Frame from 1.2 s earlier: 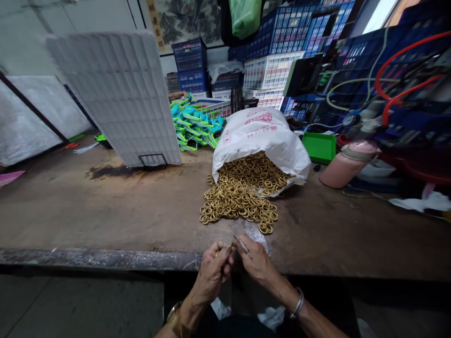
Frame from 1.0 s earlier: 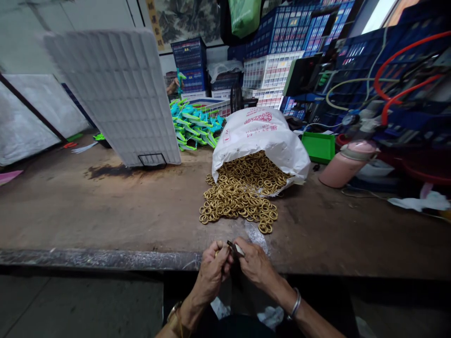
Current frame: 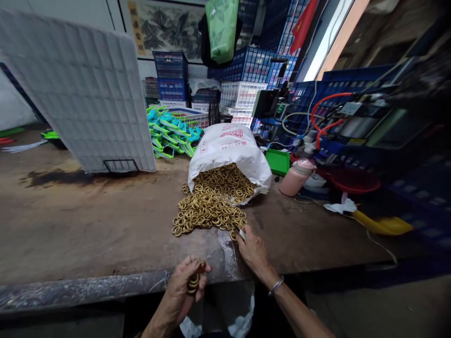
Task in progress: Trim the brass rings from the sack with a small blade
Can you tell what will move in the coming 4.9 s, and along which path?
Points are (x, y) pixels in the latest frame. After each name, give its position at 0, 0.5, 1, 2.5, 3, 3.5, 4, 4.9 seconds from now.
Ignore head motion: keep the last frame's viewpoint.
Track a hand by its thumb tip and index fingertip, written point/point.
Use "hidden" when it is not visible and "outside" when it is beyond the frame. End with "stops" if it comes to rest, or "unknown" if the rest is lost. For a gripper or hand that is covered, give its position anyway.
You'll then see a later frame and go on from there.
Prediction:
small blade with white-wrapped handle: (242, 234) (226, 234) (209, 237) (201, 247) (206, 235) (205, 238) (204, 242) (206, 238)
handful of brass rings: (195, 280) (192, 275) (195, 251) (191, 253) (191, 250) (187, 261) (193, 255) (191, 255)
brass ring: (234, 236) (218, 235) (196, 241) hidden hidden hidden hidden hidden
left hand: (200, 257)/(204, 264) (195, 254)/(196, 263) (196, 242)/(196, 244) (196, 242)/(194, 251) (194, 245)/(193, 254) (188, 242)/(190, 251) (190, 245)/(192, 248) (188, 246)/(190, 250)
right hand: (239, 234)/(240, 232) (221, 233)/(222, 241) (197, 241)/(195, 247) (210, 254)/(202, 250) (212, 244)/(207, 242) unknown

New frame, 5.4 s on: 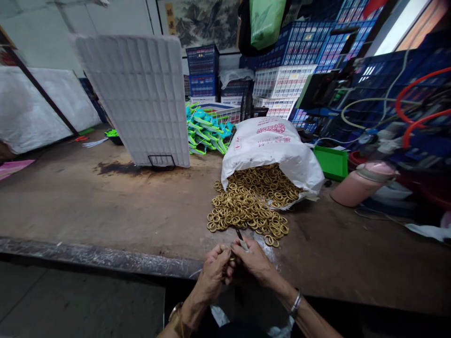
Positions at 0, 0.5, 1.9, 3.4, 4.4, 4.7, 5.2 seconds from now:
small blade with white-wrapped handle: (242, 240) (235, 252) (244, 246) (237, 260) (239, 260) (245, 253) (272, 240)
handful of brass rings: (230, 260) (224, 257) (221, 265) (228, 275) (226, 276) (233, 289) hidden
left hand: (229, 248)/(230, 256) (230, 248)/(229, 257) (227, 247)/(224, 250) (233, 255)/(232, 262) (232, 257)/(231, 266) (239, 273)/(237, 284) (247, 289)/(248, 302)
right hand: (231, 244)/(234, 252) (244, 264)/(235, 261) (247, 249)/(237, 244) (248, 271)/(239, 267) (249, 273)/(239, 269) (254, 265)/(247, 262) (274, 244)/(274, 239)

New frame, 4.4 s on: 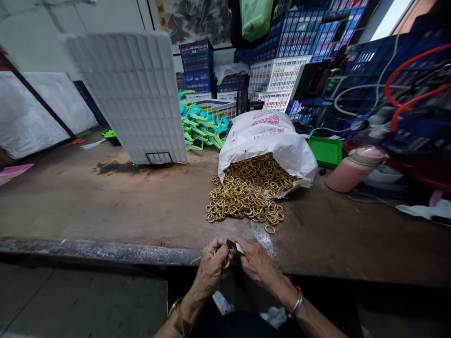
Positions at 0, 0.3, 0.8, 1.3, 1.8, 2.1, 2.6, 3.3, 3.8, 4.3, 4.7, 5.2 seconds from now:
small blade with white-wrapped handle: (236, 246) (242, 241) (268, 227) (262, 231) (250, 239) (250, 238) (249, 240) (240, 250) (247, 210) (255, 225) (259, 227) (250, 226)
handful of brass rings: (223, 260) (229, 271) hidden hidden hidden hidden hidden hidden hidden hidden hidden hidden
brass ring: (270, 229) (270, 229) (263, 233) (255, 238) (245, 243) (245, 245) (243, 249) (237, 251) (235, 253) (226, 262) hidden hidden
left hand: (229, 242)/(229, 251) (235, 255)/(234, 266) (245, 274)/(247, 286) unknown
right hand: (246, 258)/(236, 255) (251, 251)/(244, 248) (271, 230)/(270, 226) (268, 236)/(263, 233) (242, 245)/(246, 251) (242, 241)/(243, 247) (241, 242)/(241, 249) (252, 255)/(244, 252) (251, 213)/(248, 208) (252, 225)/(251, 229) (247, 228)/(252, 237) (241, 227)/(244, 238)

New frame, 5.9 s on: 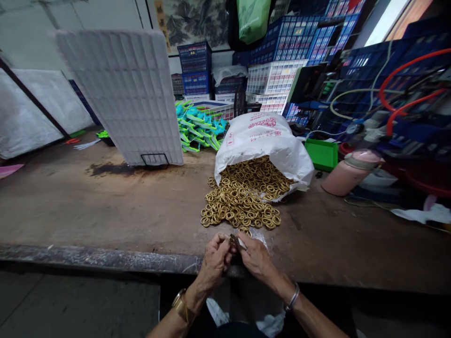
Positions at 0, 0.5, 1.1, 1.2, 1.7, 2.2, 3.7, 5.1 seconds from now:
small blade with white-wrapped handle: (239, 241) (237, 234) (239, 234) (239, 236) (237, 240) (242, 233) (249, 229) (232, 246)
handful of brass rings: (232, 244) (231, 245) (219, 258) (219, 260) (224, 254) (230, 248) (217, 259) (224, 253)
left hand: (230, 238)/(230, 246) (232, 242)/(230, 250) (223, 238)/(223, 244) (223, 239)/(222, 243) (229, 244)/(229, 248) (229, 242)/(228, 248) (219, 238)/(221, 246) (227, 242)/(223, 249)
right hand: (243, 246)/(238, 248) (244, 243)/(239, 241) (229, 235)/(229, 242) (229, 235)/(229, 242) (228, 237)/(234, 249) (234, 234)/(236, 246) (245, 228)/(242, 228) (242, 255)/(231, 252)

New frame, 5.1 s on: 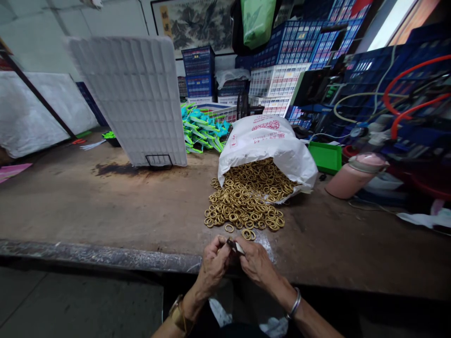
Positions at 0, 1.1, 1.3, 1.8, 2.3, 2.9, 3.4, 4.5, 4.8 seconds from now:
small blade with white-wrapped handle: (236, 247) (227, 228) (232, 232) (238, 237) (242, 237) (231, 248) (250, 233) (243, 240) (239, 239)
handful of brass rings: (229, 253) (211, 258) (212, 254) (221, 251) (230, 247) (224, 256) (219, 264) (227, 254) (228, 254)
left hand: (232, 242)/(228, 249) (214, 240)/(213, 244) (215, 236)/(215, 241) (229, 242)/(228, 250) (227, 243)/(226, 251) (227, 244)/(226, 252) (222, 244)/(225, 249) (231, 247)/(232, 249) (231, 247)/(231, 255)
right hand: (246, 256)/(235, 253) (234, 231)/(231, 227) (235, 235)/(229, 234) (231, 236)/(233, 245) (235, 236)/(234, 246) (242, 254)/(234, 250) (251, 235)/(250, 235) (233, 242)/(235, 251) (231, 243)/(233, 249)

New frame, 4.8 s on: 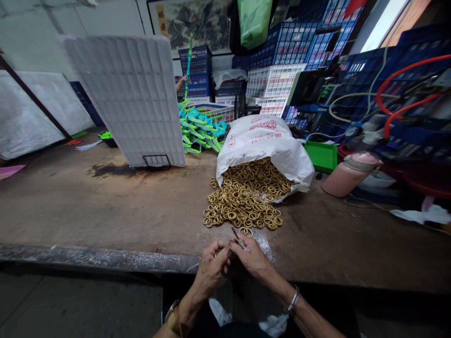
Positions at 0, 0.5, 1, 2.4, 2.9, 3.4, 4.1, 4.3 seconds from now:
small blade with white-wrapped handle: (238, 238) (234, 247) (240, 238) (241, 236) (240, 238) (239, 242) (256, 232) (253, 229)
handful of brass rings: (227, 253) (228, 253) (229, 253) (226, 244) (228, 246) (230, 249) (224, 268) (221, 267)
left hand: (230, 247)/(231, 254) (227, 243)/(226, 250) (230, 249)/(229, 256) (226, 237)/(227, 237) (229, 242)/(229, 251) (228, 242)/(227, 252) (227, 248)/(230, 259) (225, 245)/(229, 253)
right hand: (230, 242)/(232, 249) (239, 253)/(233, 254) (248, 247)/(242, 245) (233, 236)/(234, 239) (231, 238)/(233, 244) (238, 245)/(236, 251) (256, 236)/(253, 237) (252, 231)/(253, 231)

